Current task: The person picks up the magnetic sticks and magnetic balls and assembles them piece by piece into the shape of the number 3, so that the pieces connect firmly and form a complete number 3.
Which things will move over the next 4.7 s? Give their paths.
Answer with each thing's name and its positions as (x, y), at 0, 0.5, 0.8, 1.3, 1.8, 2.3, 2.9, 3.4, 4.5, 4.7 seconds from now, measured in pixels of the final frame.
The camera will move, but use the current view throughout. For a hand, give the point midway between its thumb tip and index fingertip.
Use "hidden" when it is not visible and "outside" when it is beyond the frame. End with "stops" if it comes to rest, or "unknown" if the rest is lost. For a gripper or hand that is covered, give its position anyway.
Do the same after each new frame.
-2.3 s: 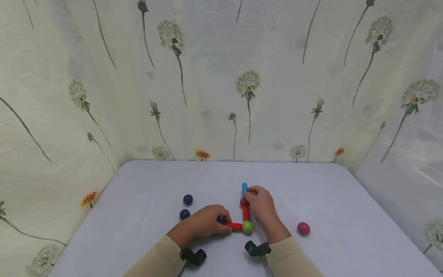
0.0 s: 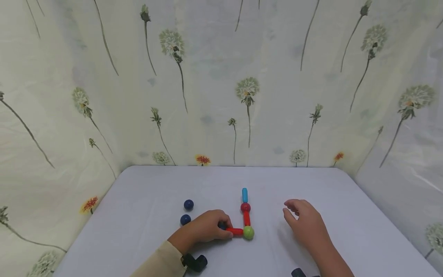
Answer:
red magnetic ball: (304, 233) (304, 233) (304, 233) (304, 233) (303, 235) (302, 235) (293, 233) (280, 226) (261, 207) (257, 200)
right hand: (291, 205) (304, 211) (309, 214) (307, 223) (305, 228) (304, 228) (295, 227) (284, 220) (266, 203) (264, 197)

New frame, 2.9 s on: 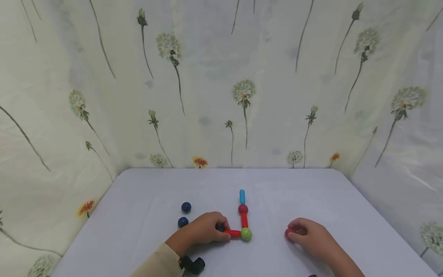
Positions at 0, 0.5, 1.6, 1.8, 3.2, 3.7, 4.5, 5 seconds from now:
red magnetic ball: (290, 234) (277, 227) (258, 208) (255, 201) (243, 185) (241, 189) stops
left hand: (237, 232) (238, 232) (238, 232) (238, 232) (238, 232) (238, 232) (240, 226) (215, 222)
right hand: (293, 228) (281, 221) (264, 204) (261, 198) (251, 182) (249, 186) stops

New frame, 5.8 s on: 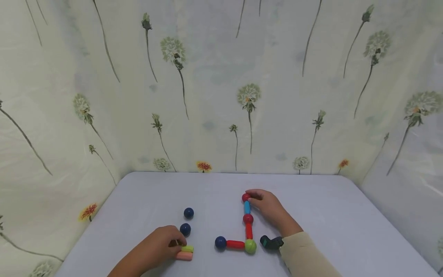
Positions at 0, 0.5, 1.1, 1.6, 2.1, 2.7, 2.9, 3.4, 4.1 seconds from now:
yellow-green magnetic stick: (186, 249) (184, 248) (186, 232) (203, 213) (216, 204) (226, 199) (229, 199) (232, 199) (234, 199)
left hand: (194, 244) (193, 245) (195, 231) (212, 212) (224, 203) (233, 198) (236, 198) (239, 197) (239, 196)

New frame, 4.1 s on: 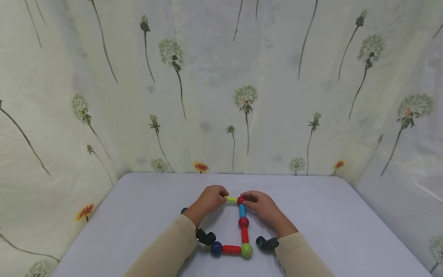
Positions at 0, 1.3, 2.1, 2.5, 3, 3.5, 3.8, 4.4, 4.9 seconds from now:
dark blue magnetic ball: (184, 212) (184, 212) (185, 212) (187, 211) (194, 207) (207, 202) (211, 200) (219, 201) (219, 202)
left hand: (236, 196) (211, 195) (199, 207) (201, 207) (206, 205) (218, 200) (221, 198) (228, 198) (228, 199)

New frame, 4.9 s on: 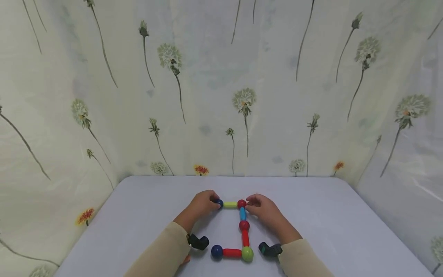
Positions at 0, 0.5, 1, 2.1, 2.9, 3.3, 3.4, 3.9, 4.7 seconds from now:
salmon pink magnetic stick: (186, 259) (186, 259) (186, 259) (186, 259) (182, 261) (183, 259) (184, 258) (192, 253) (209, 234)
left hand: (228, 201) (228, 201) (228, 201) (211, 222) (199, 257) (200, 255) (201, 254) (207, 251) (224, 231)
right hand: (253, 202) (253, 218) (253, 222) stops

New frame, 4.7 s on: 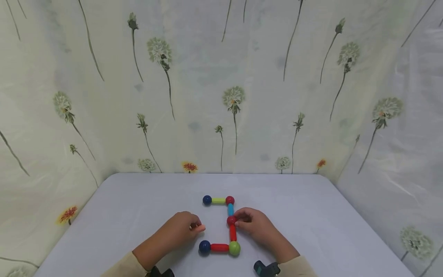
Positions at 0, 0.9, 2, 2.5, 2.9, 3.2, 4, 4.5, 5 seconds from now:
salmon pink magnetic stick: (198, 229) (217, 219) stops
dark blue magnetic ball: (168, 228) (168, 228) (168, 228) (168, 228) (168, 228) (168, 228) (153, 227) (163, 224) hidden
left hand: (212, 226) (231, 218) (229, 218) (214, 211) (192, 220) (178, 224) (170, 225) (180, 221) unknown

